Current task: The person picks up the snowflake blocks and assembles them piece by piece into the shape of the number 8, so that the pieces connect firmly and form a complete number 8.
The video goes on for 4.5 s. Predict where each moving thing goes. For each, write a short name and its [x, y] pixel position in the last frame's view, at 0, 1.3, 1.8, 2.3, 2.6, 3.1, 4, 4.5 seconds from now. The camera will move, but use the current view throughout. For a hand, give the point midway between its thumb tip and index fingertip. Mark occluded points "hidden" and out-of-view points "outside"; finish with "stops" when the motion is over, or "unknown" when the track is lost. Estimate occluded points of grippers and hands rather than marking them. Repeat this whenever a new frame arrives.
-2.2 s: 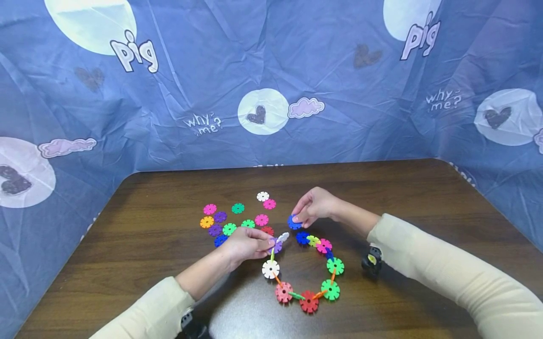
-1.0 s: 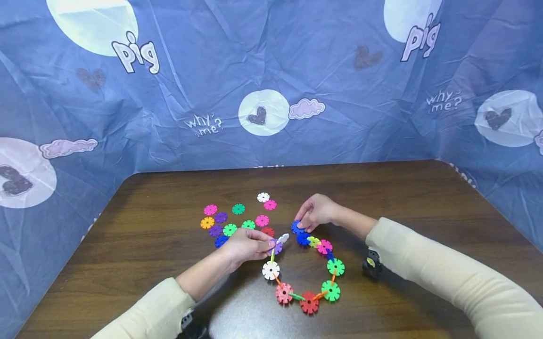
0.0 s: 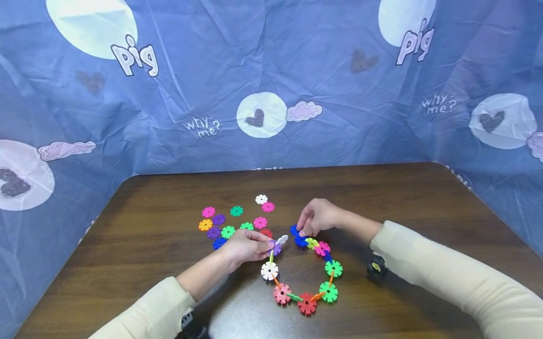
multicolored snowflake block ring: [301, 272] [298, 273] [300, 269] [301, 270] [310, 268] [327, 227] [335, 230] [339, 233]
left hand: [271, 241] [274, 241] [277, 238] [278, 239] [283, 239] [289, 225] [293, 221] [296, 226]
right hand: [296, 230] [291, 230] [291, 227] [290, 229] [294, 227] [301, 209] [304, 224] [309, 227]

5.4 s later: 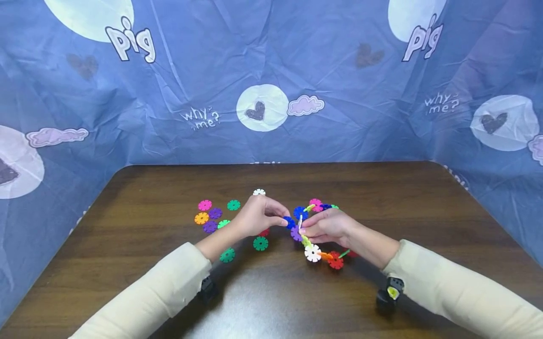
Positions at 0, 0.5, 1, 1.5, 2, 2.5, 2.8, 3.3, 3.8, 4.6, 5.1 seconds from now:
multicolored snowflake block ring: [325, 233] [319, 232] [324, 231] [324, 235] [321, 239] [318, 239] [319, 239] [320, 236] [326, 256] [322, 257] [320, 260]
blue snowflake block: [289, 222] [287, 225] [291, 223] [290, 229] [287, 235] [284, 234] [285, 235] [288, 227] [296, 234] [291, 231] [288, 235]
teal green snowflake block: [260, 244] [260, 244] [260, 244] [260, 243] [269, 225] [276, 224] [277, 225] [281, 217] [292, 222] [287, 221] [285, 225]
left hand: [286, 218] [285, 220] [259, 236] [255, 241] [264, 223] [271, 221] [273, 224] [277, 216] [286, 219] [264, 226] [268, 221]
right hand: [296, 227] [291, 228] [295, 226] [294, 233] [292, 237] [289, 236] [289, 236] [293, 228] [289, 216] [287, 219] [284, 221]

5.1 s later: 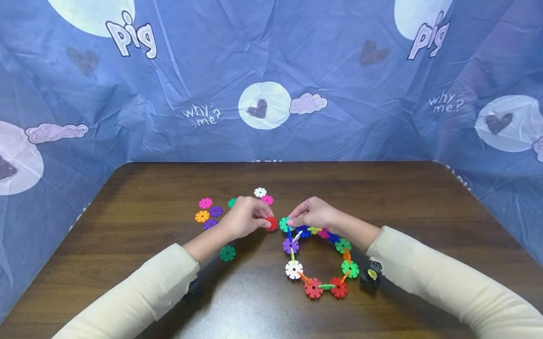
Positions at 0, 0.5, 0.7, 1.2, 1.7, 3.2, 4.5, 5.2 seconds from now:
multicolored snowflake block ring: [322, 260] [318, 259] [318, 260] [320, 260] [318, 255] [326, 259] [298, 269] [299, 275]
red snowflake block: [271, 223] [273, 218] [274, 217] [280, 218] [279, 209] [280, 219] [281, 215] [291, 217]
pink snowflake block: [259, 216] [259, 216] [259, 216] [259, 216] [259, 216] [268, 215] [277, 206] [288, 207]
left hand: [269, 220] [271, 215] [272, 214] [278, 216] [268, 208] [267, 208] [274, 200] [264, 191]
right hand: [285, 220] [286, 217] [286, 218] [284, 219] [285, 213] [283, 219] [284, 216] [286, 204]

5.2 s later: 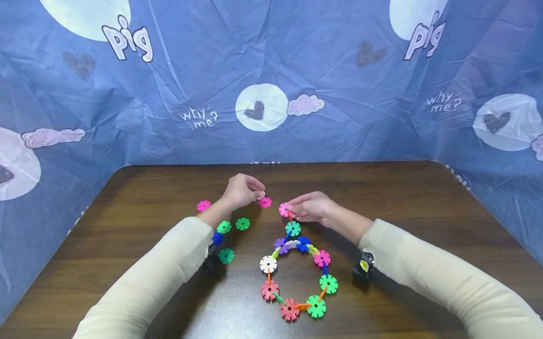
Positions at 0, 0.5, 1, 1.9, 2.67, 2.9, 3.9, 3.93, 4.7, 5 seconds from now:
multicolored snowflake block ring: [298, 277] [299, 278] [299, 279] [301, 281] [303, 280] [304, 280] [303, 277] [303, 277] [307, 284] [314, 280]
pink snowflake block: [265, 202] [267, 203] [267, 204] [278, 208] [279, 206] [281, 208] [280, 205] [280, 205] [280, 212] [281, 210]
white snowflake block: [260, 195] hidden hidden hidden hidden [261, 194] [269, 203] [269, 203] [269, 210] [270, 208]
left hand: [262, 193] [264, 201] [264, 203] [275, 205] [268, 197] [257, 189] [266, 199] [266, 199] [267, 205] [268, 203]

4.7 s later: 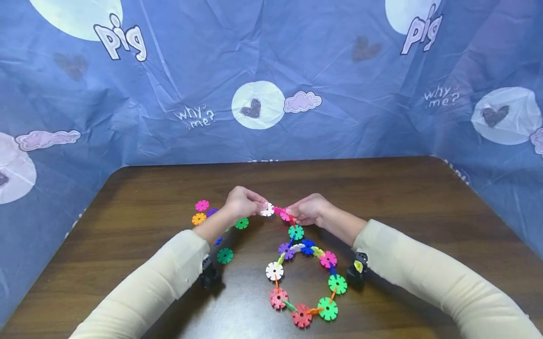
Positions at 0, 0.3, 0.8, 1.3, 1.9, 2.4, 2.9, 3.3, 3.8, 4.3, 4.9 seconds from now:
multicolored snowflake block ring: [306, 282] [313, 278] [293, 275] [300, 277] [300, 277] [300, 280] stops
light green snowflake block: [242, 223] [242, 223] [242, 223] [242, 223] [241, 222] [251, 217] [257, 207] stops
left hand: [265, 204] [267, 202] [266, 197] [265, 200] [242, 220] [251, 213] [255, 205] [259, 204] [240, 211] [215, 234] [216, 235]
right hand: [284, 209] [284, 209] [284, 203] [269, 198] stops

